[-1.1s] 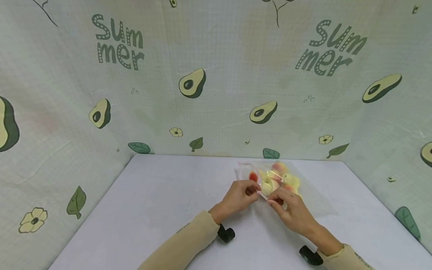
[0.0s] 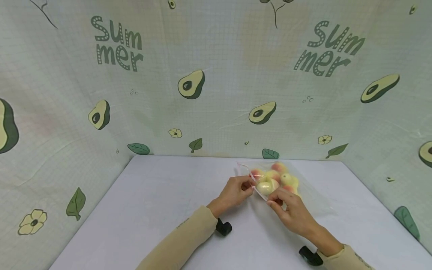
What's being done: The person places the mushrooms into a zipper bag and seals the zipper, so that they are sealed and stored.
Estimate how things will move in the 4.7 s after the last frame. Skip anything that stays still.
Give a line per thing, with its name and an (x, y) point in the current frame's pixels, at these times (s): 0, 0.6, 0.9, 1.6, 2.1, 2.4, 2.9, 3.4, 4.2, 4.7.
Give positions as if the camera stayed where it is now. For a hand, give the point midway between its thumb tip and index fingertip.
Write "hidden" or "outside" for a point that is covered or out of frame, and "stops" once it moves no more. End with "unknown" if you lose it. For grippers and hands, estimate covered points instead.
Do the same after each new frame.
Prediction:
left hand: (255, 191) (252, 187) (251, 184) (250, 180) (249, 178) (248, 177) (247, 174) (246, 172) (245, 169) (243, 167)

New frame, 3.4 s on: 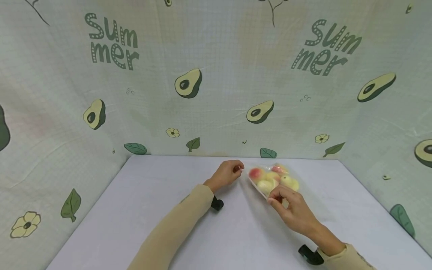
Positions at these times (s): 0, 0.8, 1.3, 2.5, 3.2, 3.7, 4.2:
clear zipper bag of peaches: (279, 184) (279, 185) (279, 186) (277, 187) (276, 191) (275, 193) (276, 194)
left hand: (244, 171) (243, 169) (240, 167) (238, 166) (243, 170) (242, 178) (234, 186)
right hand: (271, 203) (271, 204) (271, 206) (268, 207) (262, 214) (259, 219) (263, 218)

